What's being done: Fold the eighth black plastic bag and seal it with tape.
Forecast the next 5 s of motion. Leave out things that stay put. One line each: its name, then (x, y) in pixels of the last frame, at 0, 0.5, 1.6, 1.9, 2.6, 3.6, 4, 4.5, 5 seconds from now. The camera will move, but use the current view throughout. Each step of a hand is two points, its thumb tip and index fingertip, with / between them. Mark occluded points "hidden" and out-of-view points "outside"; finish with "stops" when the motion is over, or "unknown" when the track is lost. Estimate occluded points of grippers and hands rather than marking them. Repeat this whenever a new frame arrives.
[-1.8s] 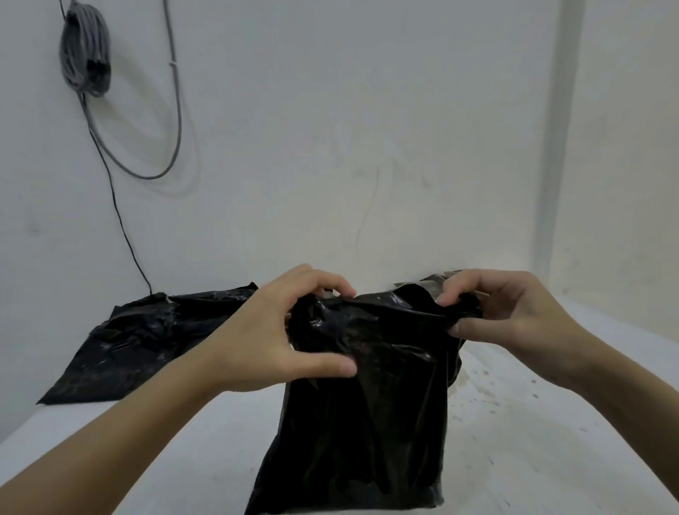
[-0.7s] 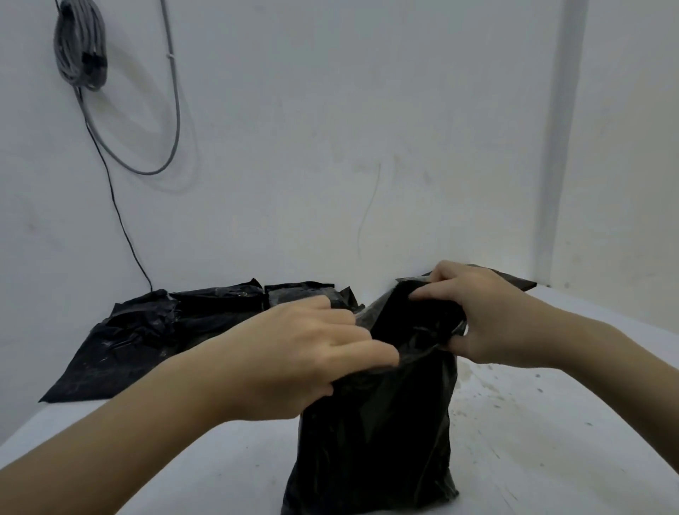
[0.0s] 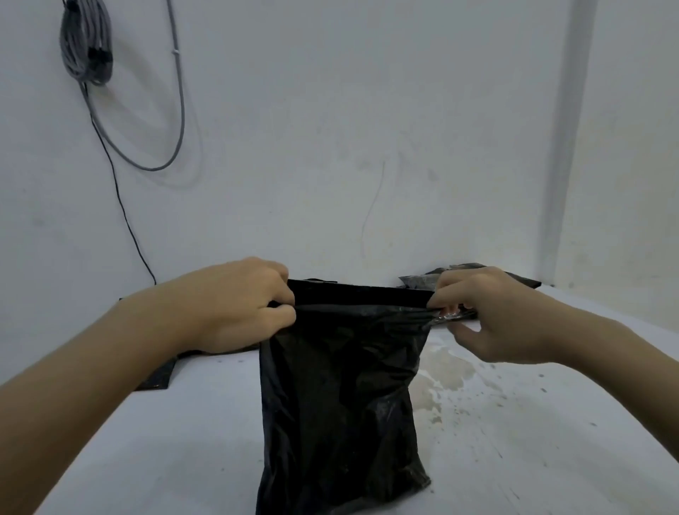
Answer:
black plastic bag: (342, 401) (344, 383) (464, 402) (480, 420) (482, 405) (467, 429) stops
left hand: (297, 309)/(280, 322) (314, 296)/(319, 285) (355, 284)/(363, 260) (395, 308)/(395, 300) (400, 294)/(406, 297) (396, 337)/(401, 339) (399, 334)/(404, 335) (404, 334)/(409, 337) (405, 335)/(409, 339)
right hand: (447, 322)/(425, 329) (428, 290)/(425, 287) (550, 266)/(537, 262) (540, 296)/(543, 297) (537, 295)/(534, 300) (512, 340)/(521, 348) (509, 347)/(521, 355) (512, 347)/(516, 352) (515, 352)/(514, 351)

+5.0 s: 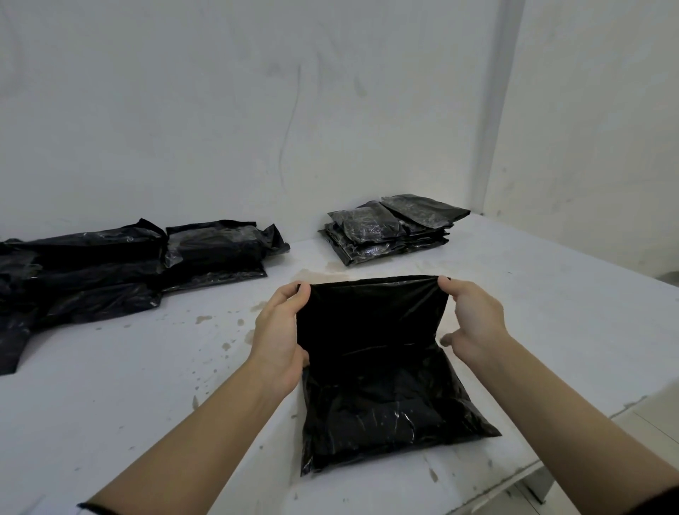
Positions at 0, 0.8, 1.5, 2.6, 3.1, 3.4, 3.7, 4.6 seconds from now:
black plastic bag: (380, 377) (386, 393) (394, 403) (385, 401) (375, 401) (375, 402) (383, 410) (400, 409)
left hand: (312, 281)/(316, 285) (299, 329)/(301, 336) (322, 398)/(316, 413) (356, 388)/(335, 337) (356, 404)/(335, 332) (357, 426)/(364, 332) (361, 421)/(417, 377) (397, 434)/(421, 384)
right hand: (436, 288)/(435, 287) (462, 324)/(468, 321) (461, 380)/(465, 383) (434, 375)/(427, 383) (392, 391)/(417, 336) (392, 388)/(424, 324) (426, 403)/(413, 347) (441, 394)/(424, 348)

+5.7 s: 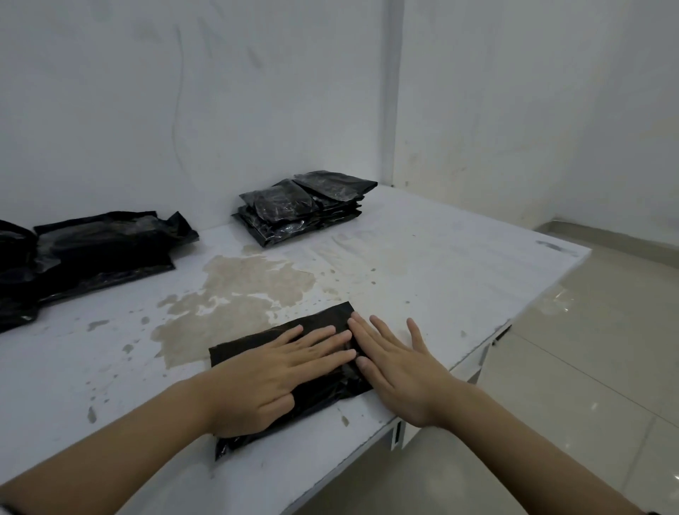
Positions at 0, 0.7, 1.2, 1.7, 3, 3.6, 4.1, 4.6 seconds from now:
black plastic bag: (308, 380) (322, 376) (316, 371) (311, 368) (296, 374) (288, 386) stops
strip of clear tape: hidden hidden hidden hidden (325, 206) (233, 271) (300, 266) (316, 334)
left hand: (293, 388)/(357, 350) (318, 401)/(354, 357) (320, 403)/(355, 360) (320, 397)/(353, 356) (317, 384)/(327, 327) (263, 326)/(296, 353) (254, 338)/(277, 343) (244, 343)/(233, 358)
right hand: (357, 355)/(348, 317) (542, 301)/(528, 314) (516, 272)/(514, 268) (476, 176)/(474, 179) (335, 165)/(336, 165) (231, 206)/(229, 211) (358, 198)/(357, 205) (396, 296)/(383, 306)

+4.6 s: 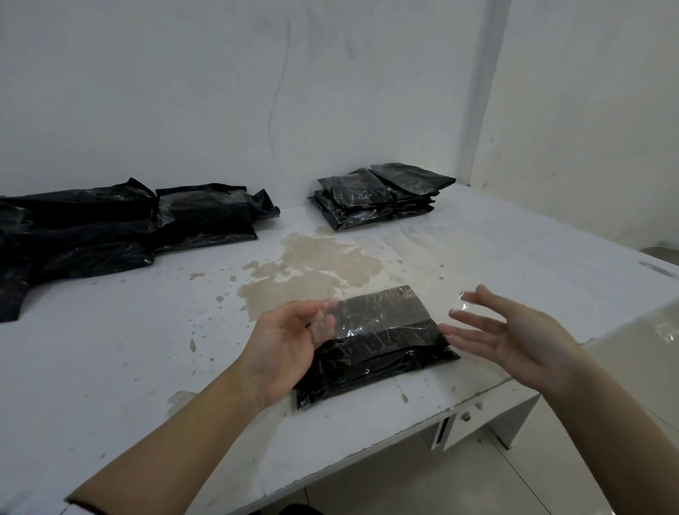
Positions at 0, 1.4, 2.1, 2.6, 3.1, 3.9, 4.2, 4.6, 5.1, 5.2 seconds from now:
black plastic bag: (373, 342) (373, 342) (358, 347) (347, 323) (342, 320) (349, 317) stops
strip of clear tape: (387, 312) (371, 347) (368, 353) (354, 329) (350, 329) (356, 327) stops
left hand: (325, 306)/(316, 317) (308, 357)/(300, 370) (312, 374)/(305, 339) (281, 347)/(305, 326) (342, 328)/(310, 328) (322, 304)/(297, 298) (334, 312)/(300, 314) (337, 340)/(297, 331) (330, 336)/(298, 333) (331, 329)/(301, 328)
right hand: (470, 290)/(454, 299) (446, 330)/(443, 342) (443, 352)/(449, 315) (419, 339)/(407, 323) (364, 326)/(411, 334) (374, 312)/(400, 334) (405, 316)/(413, 347) (393, 338)/(412, 345) (390, 339)/(426, 356) (389, 329)/(431, 354)

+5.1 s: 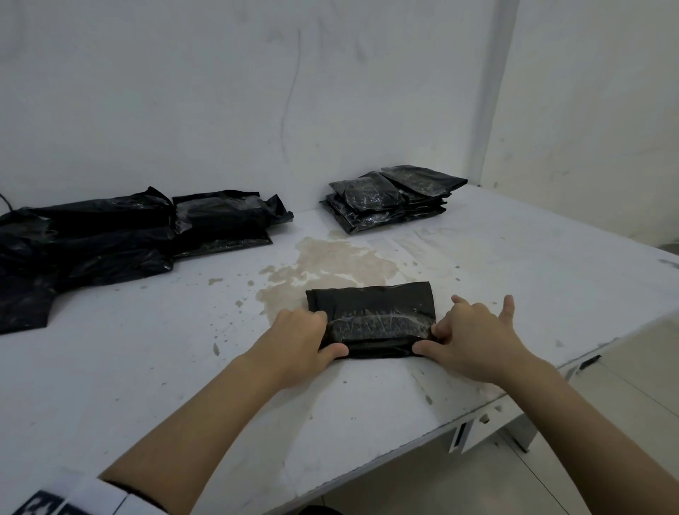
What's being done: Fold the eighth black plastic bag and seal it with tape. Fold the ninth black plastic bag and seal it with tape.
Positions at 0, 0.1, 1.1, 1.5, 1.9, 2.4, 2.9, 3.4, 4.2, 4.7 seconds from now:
black plastic bag: (373, 321) (374, 320) (378, 325) hidden hidden hidden (368, 175) stops
black plastic bag: (23, 295) (23, 295) (23, 295) (23, 295) (23, 295) (23, 295) (23, 295) hidden hidden (327, 217)
left hand: (350, 339)/(318, 336) (351, 332)/(321, 331) (332, 354)/(328, 309) unknown
right hand: (411, 341)/(447, 358) (410, 331)/(452, 356) (402, 314)/(430, 318) unknown

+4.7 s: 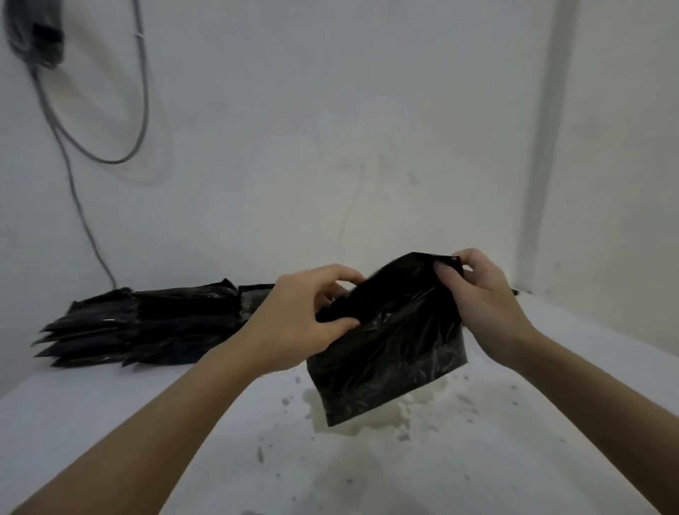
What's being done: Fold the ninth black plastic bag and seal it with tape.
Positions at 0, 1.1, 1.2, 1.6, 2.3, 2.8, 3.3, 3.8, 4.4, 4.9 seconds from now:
black plastic bag: (390, 340) (499, 390) (500, 376) (506, 341) (447, 279) (445, 278) (460, 303) (509, 324) (549, 416) (564, 419)
left hand: (361, 323)/(376, 289) (444, 319)/(459, 332) (438, 315)/(454, 328) (455, 320)/(429, 312) (406, 246)/(403, 245) (399, 245)/(389, 250) (402, 259)/(393, 245) (446, 260)/(439, 249) (472, 357)/(467, 350) (463, 354)/(457, 347)
right hand: (439, 260)/(444, 272) (582, 307)/(560, 318) (586, 313)/(571, 320) (561, 307)/(567, 295) (509, 246)/(508, 250) (498, 238)/(506, 240) (521, 242)/(539, 242) (588, 254)/(577, 249) (590, 327)/(591, 325) (631, 321)/(622, 321)

